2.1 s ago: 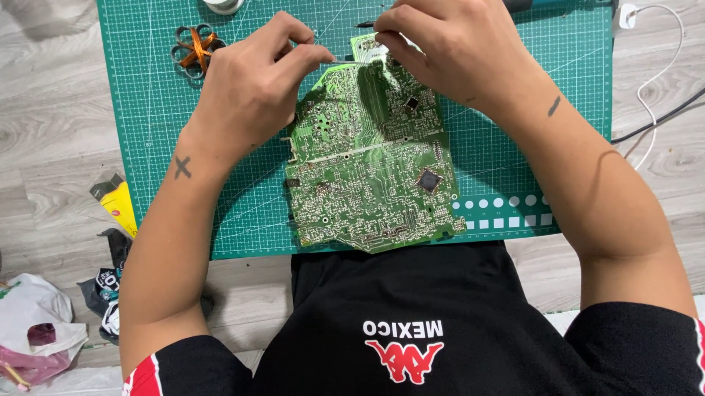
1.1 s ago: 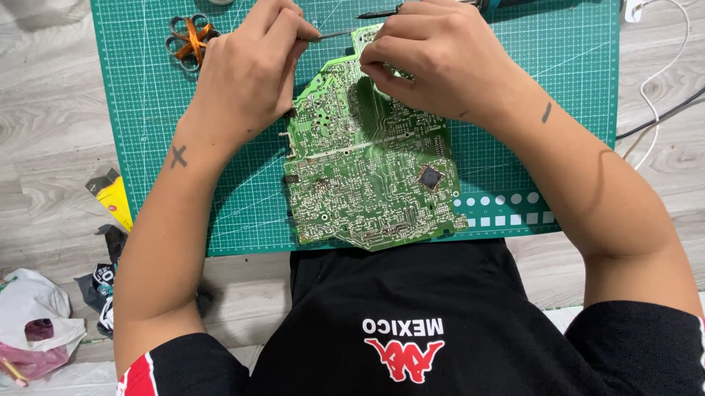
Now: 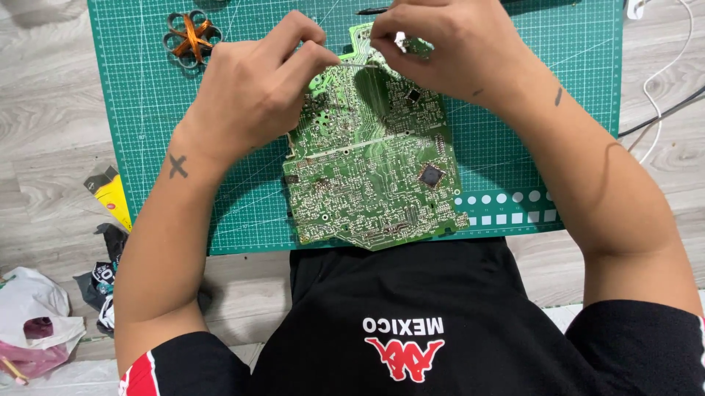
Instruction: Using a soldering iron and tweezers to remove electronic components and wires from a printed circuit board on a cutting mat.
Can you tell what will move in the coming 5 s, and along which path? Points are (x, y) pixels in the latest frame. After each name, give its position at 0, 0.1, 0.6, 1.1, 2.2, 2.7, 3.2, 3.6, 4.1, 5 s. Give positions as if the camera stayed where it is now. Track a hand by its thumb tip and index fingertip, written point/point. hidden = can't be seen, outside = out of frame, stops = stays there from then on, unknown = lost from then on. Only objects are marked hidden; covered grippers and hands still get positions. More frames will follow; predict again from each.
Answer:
metal tweezers: (342, 63) (339, 59) (325, 33) (333, 53) (338, 61) (329, 40) (336, 60) (338, 66) (329, 44) (338, 65)
left hand: (317, 48)/(322, 56) (314, 47)/(317, 51) (305, 31)/(304, 30) (305, 40)/(312, 46) (316, 54)/(318, 55) (310, 46)/(316, 45) (319, 59)/(318, 57) (318, 61)/(320, 58) (306, 44)/(311, 43) (314, 56)/(318, 60)
right hand: (376, 34)/(383, 39) (370, 43)/(377, 46) (367, 49)/(373, 54) (381, 30)/(384, 42) (376, 36)/(380, 37) (363, 48)/(370, 52) (370, 35)/(387, 46) (368, 39)/(377, 39) (362, 44)/(369, 48) (369, 38)/(373, 42)

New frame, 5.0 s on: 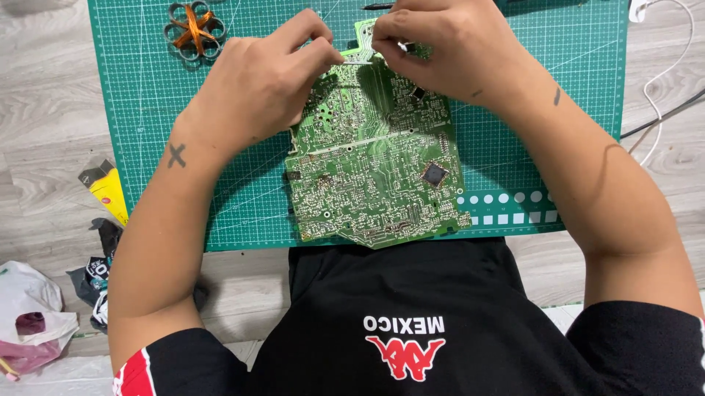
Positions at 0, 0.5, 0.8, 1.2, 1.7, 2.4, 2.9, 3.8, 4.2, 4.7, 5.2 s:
metal tweezers: (345, 63) (335, 40) (331, 36) (344, 49) (350, 59) (337, 34) (347, 59) (348, 59) (336, 39) (340, 47) (336, 42)
left hand: (321, 52)/(325, 57) (311, 43)/(320, 40) (319, 40)/(324, 38) (315, 48)/(325, 42) (316, 47)/(330, 50) (320, 38)/(324, 33) (320, 54)/(333, 51) (324, 55)/(332, 51) (318, 40)/(326, 36) (319, 47)/(331, 45) (320, 43)/(327, 36)

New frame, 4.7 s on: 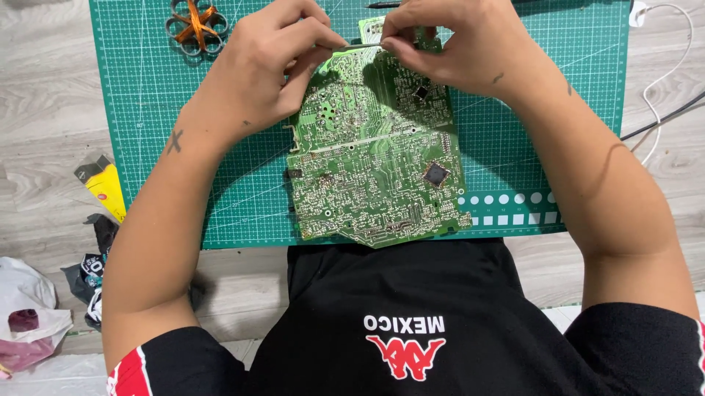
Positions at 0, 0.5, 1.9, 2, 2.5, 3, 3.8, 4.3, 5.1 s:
metal tweezers: (348, 46) (344, 41) (333, 24) (332, 23) (356, 56) (345, 32) (358, 56) (352, 28) (359, 55)
left hand: (327, 45)/(339, 45) (328, 42)/(335, 35) (320, 31)/(328, 26) (318, 28)/(326, 25) (319, 45)/(337, 50) (324, 31)/(333, 31) (326, 47)/(344, 50) (329, 32)/(334, 27) (323, 43)/(342, 47)
right hand: (385, 42)/(390, 40) (390, 44)/(390, 47) (389, 37)/(389, 36) (384, 37)/(390, 37) (391, 29)/(395, 30) (383, 44)/(383, 44) (385, 47)/(389, 48) (390, 30)/(397, 34) (390, 45)/(395, 50)

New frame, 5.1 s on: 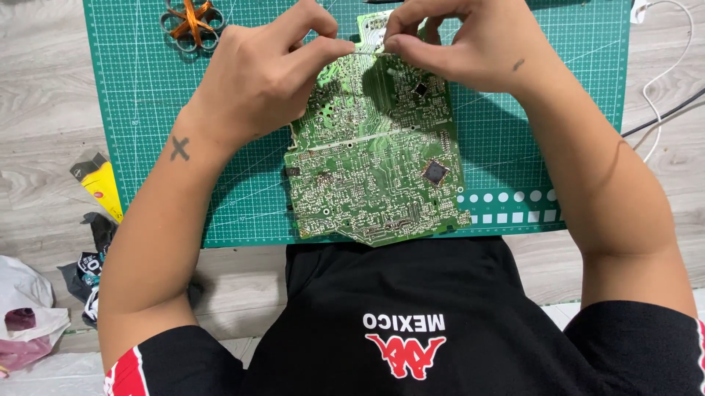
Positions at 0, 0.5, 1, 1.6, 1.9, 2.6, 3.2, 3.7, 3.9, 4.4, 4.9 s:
metal tweezers: (357, 52) (350, 16) (348, 28) (352, 40) (354, 38) (354, 34) (354, 36) (352, 39) (356, 41) (353, 43) (356, 50)
left hand: (321, 39)/(340, 43) (325, 23)/(333, 12) (328, 37)/(332, 25) (308, 36)/(333, 32) (309, 33)/(334, 30) (320, 25)/(339, 30) (330, 26)/(341, 29) (340, 25)/(339, 35) (331, 27)/(344, 31) (348, 35)/(339, 39) (341, 28)/(338, 48)
right hand: (389, 41)/(394, 46) (389, 21)/(390, 23) (389, 14)/(395, 29) (389, 21)/(389, 24) (389, 20)/(389, 22) (387, 18)/(390, 18) (384, 25)/(387, 26) (383, 30)/(382, 31) (384, 31)/(386, 35) (379, 38)/(382, 44) (377, 53)/(380, 55)

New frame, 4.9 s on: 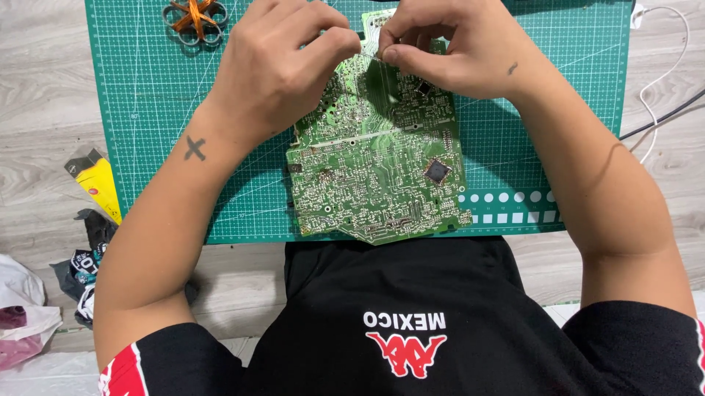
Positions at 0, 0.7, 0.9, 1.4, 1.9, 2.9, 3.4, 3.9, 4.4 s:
metal tweezers: (362, 51) (366, 68) (367, 71) (367, 73) (370, 77) (329, 96) (347, 82) (365, 68) (308, 32)
thin wire strand: (378, 56) (377, 74) (376, 76) (375, 76) (375, 79) (381, 101) (384, 99) hidden hidden
left hand: (348, 28)/(345, 48) (365, 46)/(354, 60) (360, 47)/(356, 60) (356, 46)/(355, 64) (363, 50)/(361, 64) (379, 74)/(361, 94) (390, 95)/(380, 88) (361, 52)/(354, 56) (289, 24)/(291, 15)
right hand: (383, 54)/(385, 56) (384, 68)/(382, 72) (383, 67)/(384, 76) (380, 72)/(385, 80) (384, 78)/(379, 86) (388, 111)/(390, 115) (381, 104)/(382, 107) (401, 37)/outside (371, 45)/(361, 4)

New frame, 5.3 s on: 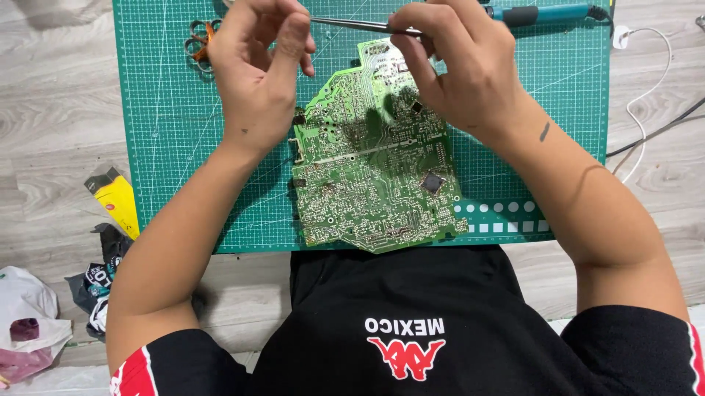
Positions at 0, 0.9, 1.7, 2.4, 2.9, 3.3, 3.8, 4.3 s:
metal tweezers: (380, 27) (396, 31) (387, 33) (392, 32) (409, 28) (391, 33) (393, 33) (408, 34)
thin wire strand: (311, 19) (334, 31) stops
left hand: (302, 19)/(304, 18) (329, 34)/(327, 27) (325, 31)/(329, 37) (328, 32)/(333, 38) (329, 34)/(333, 38) (327, 34)/(332, 41) stops
right hand: (402, 33)/(398, 26) (401, 39)/(414, 25) (395, 39)/(408, 26) (398, 34)/(412, 29) (401, 36)/(427, 27) (402, 34)/(412, 26) (409, 32)/(411, 41) (402, 39)/(416, 33)

